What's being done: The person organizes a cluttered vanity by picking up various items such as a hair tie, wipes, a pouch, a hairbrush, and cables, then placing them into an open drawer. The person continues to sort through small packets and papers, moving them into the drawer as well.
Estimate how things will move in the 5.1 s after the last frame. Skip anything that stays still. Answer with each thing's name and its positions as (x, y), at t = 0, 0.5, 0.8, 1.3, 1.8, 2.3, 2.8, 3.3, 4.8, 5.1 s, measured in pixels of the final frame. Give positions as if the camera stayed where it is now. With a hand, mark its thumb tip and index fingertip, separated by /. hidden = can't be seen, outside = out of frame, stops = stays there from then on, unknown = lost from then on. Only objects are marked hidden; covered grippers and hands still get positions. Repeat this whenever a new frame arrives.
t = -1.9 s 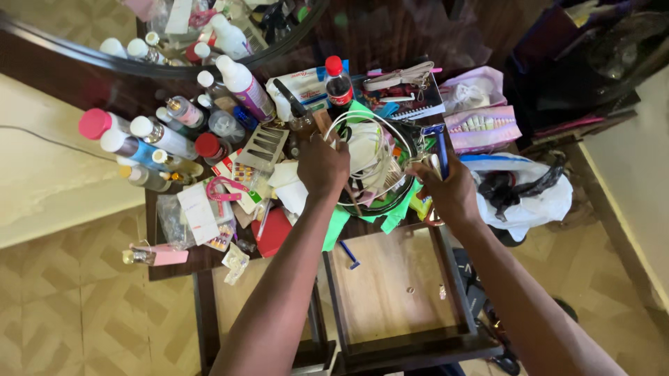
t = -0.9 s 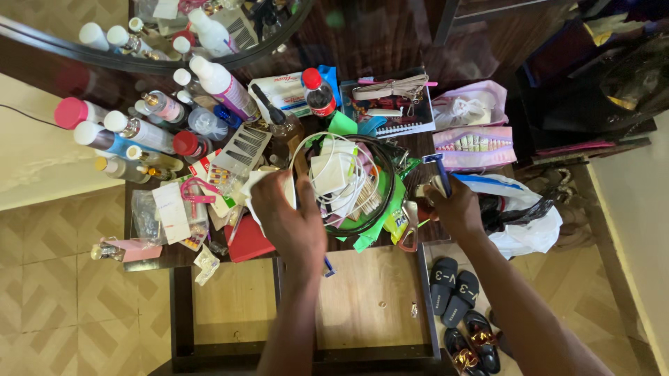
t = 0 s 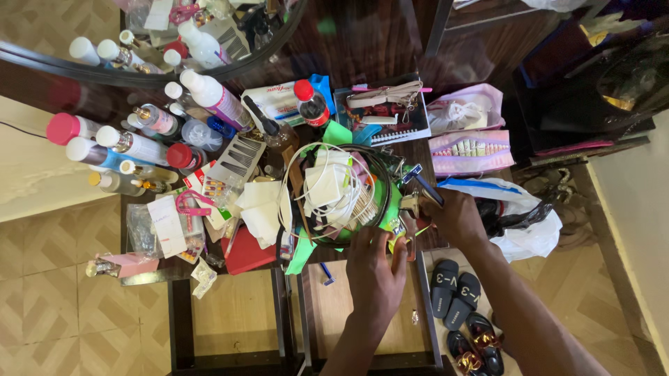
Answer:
blue disposable razor: (423, 184) (433, 148) (409, 139) (408, 147) hidden hidden hidden hidden hidden hidden
blue disposable razor: (326, 274) (326, 274) (326, 274) (326, 274) (326, 274) (326, 274) (323, 283) (341, 331) (381, 209) (378, 211)
left hand: (402, 239)/(391, 237) (396, 251)/(389, 251) (388, 258)/(379, 254) (384, 261)/(375, 258) (367, 300)/(360, 295) (337, 296)/(340, 283) (350, 290)/(352, 292) (348, 331)/(345, 320) (387, 239)/(380, 228) (322, 323)/(309, 304)
right hand: (422, 201)/(430, 206) (437, 167)/(440, 158) (414, 152)/(416, 147) (407, 151)/(409, 142) (428, 210)/(430, 204) (419, 304)/(419, 295) (407, 328)/(408, 310) (360, 332)/(359, 311) (437, 267)/(430, 254) (407, 290)/(403, 272)

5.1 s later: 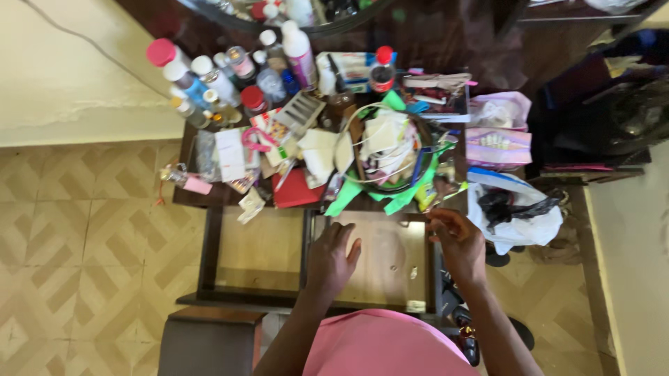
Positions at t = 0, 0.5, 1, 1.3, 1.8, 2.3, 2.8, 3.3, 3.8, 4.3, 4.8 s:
white paper slip: (230, 154) (230, 154) (230, 154) (230, 154) (230, 154) (230, 154) (230, 154) (229, 156) (235, 152) (246, 157) (247, 163)
white keypad device in clear plastic bag: (207, 155) (207, 155) (207, 155) (207, 155) (207, 155) (207, 155) (207, 155) (214, 170) (222, 159) hidden hidden
left hand: (359, 240)/(352, 224) (251, 240)/(228, 213) (204, 238)/(199, 232) (197, 236)/(195, 232) (181, 206)/(169, 184) (232, 182)/(223, 160) (207, 140)/(195, 122) (226, 147)/(216, 144) (223, 134)/(220, 135) (243, 149)/(232, 141) (246, 153)/(237, 152)
right hand: (435, 221)/(432, 210) (319, 244)/(320, 223) (276, 264)/(279, 251) (276, 267)/(276, 256) (266, 254)/(269, 243) (240, 229)/(246, 220) (240, 238)/(245, 229) (241, 245)/(248, 235) (266, 263)/(270, 253) (289, 270)/(292, 259) (277, 234)/(279, 224)

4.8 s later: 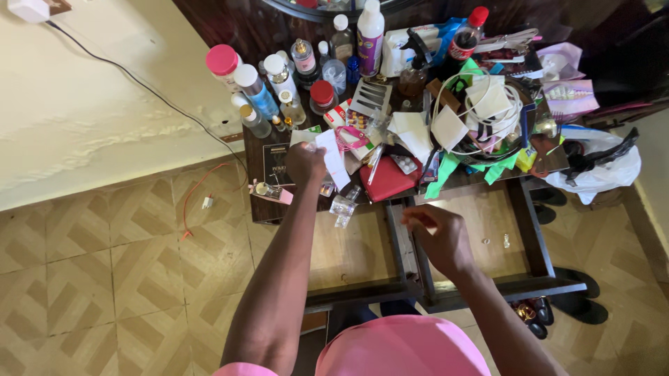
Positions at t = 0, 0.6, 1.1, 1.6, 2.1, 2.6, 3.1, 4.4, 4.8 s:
white paper slip: (333, 159) (367, 180) (393, 210) (458, 214) (492, 230) (540, 257) (566, 269) (524, 196) (593, 237)
white keypad device in clear plastic bag: hidden (348, 177) (368, 205) (429, 210) (467, 220) (521, 237) (546, 250) (499, 177) (570, 214)
crumpled foil blister pack: (342, 210) (342, 210) (357, 217) (369, 221) (374, 233) (451, 221) hidden (373, 124) (569, 175)
pink strap: (351, 139) (351, 139) (351, 139) (351, 139) (351, 139) (351, 139) (422, 208) (380, 144) (393, 143)
left hand: (324, 150)/(313, 151) (359, 174)/(351, 176) (340, 196)/(338, 190) (373, 230)/(353, 226) (372, 233)/(373, 233) (459, 221)/(457, 220) (439, 226)/(433, 229) (386, 116)/(377, 108) (587, 162)/(578, 166)
right hand: (412, 219)/(408, 210) (379, 210)/(387, 187) (391, 214)/(390, 208) (456, 215)/(455, 208) (491, 228)/(488, 220) (541, 255)/(534, 247) (569, 267)/(565, 260) (523, 194)/(517, 187) (595, 233)/(587, 228)

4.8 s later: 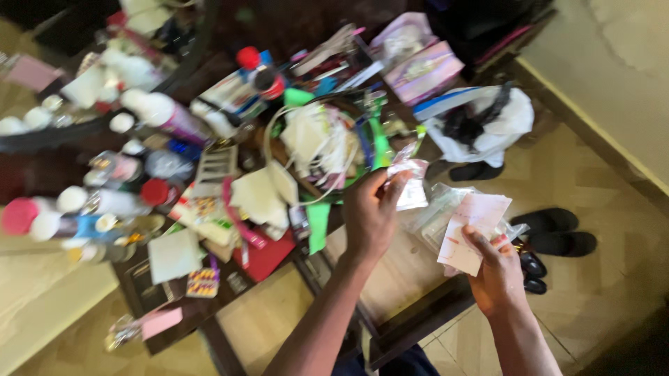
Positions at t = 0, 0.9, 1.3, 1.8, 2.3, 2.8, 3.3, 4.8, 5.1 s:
white paper slip: (473, 232) (557, 211) (485, 188) (285, 283) (220, 299) (220, 269) (246, 223) (456, 109) (456, 109)
white keypad device in clear plastic bag: (437, 219) (514, 196) (446, 184) (257, 288) (182, 321) (183, 318) (193, 328) (356, 222) (323, 249)
left hand: (404, 176)/(405, 178) (474, 130)/(473, 135) (430, 157)/(436, 153) (264, 295)/(261, 267) (194, 333)/(175, 313) (180, 331)/(169, 323) (190, 341)/(171, 334) (348, 241)/(320, 220) (314, 271)/(287, 248)
right hand: (470, 230)/(466, 222) (550, 213)/(549, 206) (482, 190)/(479, 186) (285, 285)/(292, 259) (246, 311)/(259, 307) (252, 289)/(257, 274) (267, 257)/(272, 246) (476, 151)/(478, 147) (459, 196)/(459, 192)

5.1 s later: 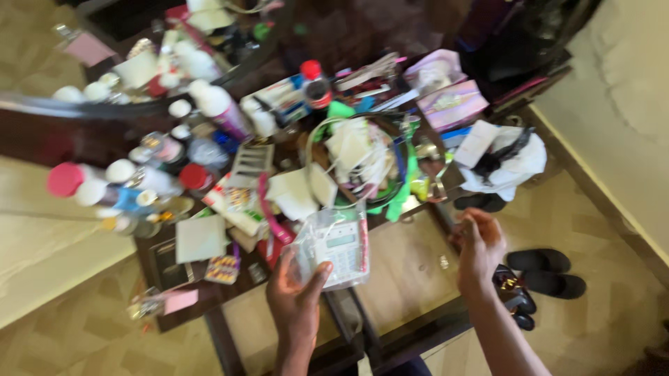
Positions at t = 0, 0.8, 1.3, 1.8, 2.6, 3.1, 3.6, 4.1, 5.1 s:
white keypad device in clear plastic bag: (337, 249) (237, 321) (234, 331) (253, 343) (245, 373) (264, 351) (288, 315) (286, 310) (280, 268)
left hand: (326, 267)/(302, 243) (208, 338)/(216, 323) (185, 355)/(160, 340) (244, 349)/(232, 319) outside/(228, 356) (255, 359)/(240, 347) (285, 312)/(274, 306) (283, 320)/(265, 319) (289, 284)/(265, 274)
right hand: (465, 217)/(465, 213) (259, 316)/(256, 306) (257, 328)/(269, 309) (269, 342)/(277, 326) outside/(332, 359) (305, 336)/(302, 315) (309, 338)/(307, 304) (307, 327)/(308, 304) (301, 288)/(301, 265)

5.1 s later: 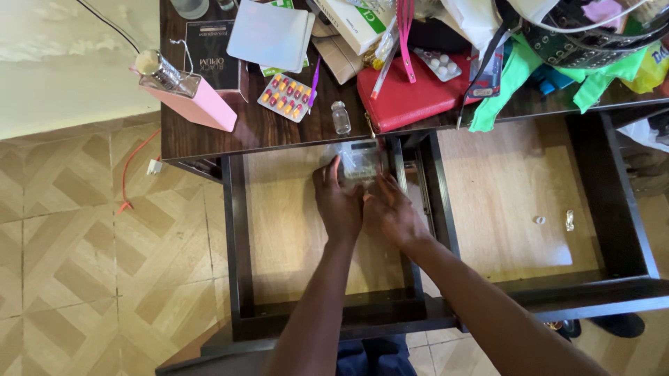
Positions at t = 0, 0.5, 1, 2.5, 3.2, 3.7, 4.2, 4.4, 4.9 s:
white card of black hair pins: outside outside outside outside outside outside (309, 221) (296, 203) (279, 168)
left hand: (363, 187)/(338, 157) (365, 209)/(339, 177) (415, 124)/(384, 62) outside outside (301, 34)/(293, 30) (292, 251)/(286, 230) (281, 231)/(276, 215) (272, 204)/(273, 204)
right hand: (373, 202)/(380, 175) (398, 200)/(404, 165) (537, 94)/(532, 27) outside outside (618, 116)/(604, 52) (468, 264)/(459, 220) (452, 276)/(444, 235) (402, 244)/(392, 214)

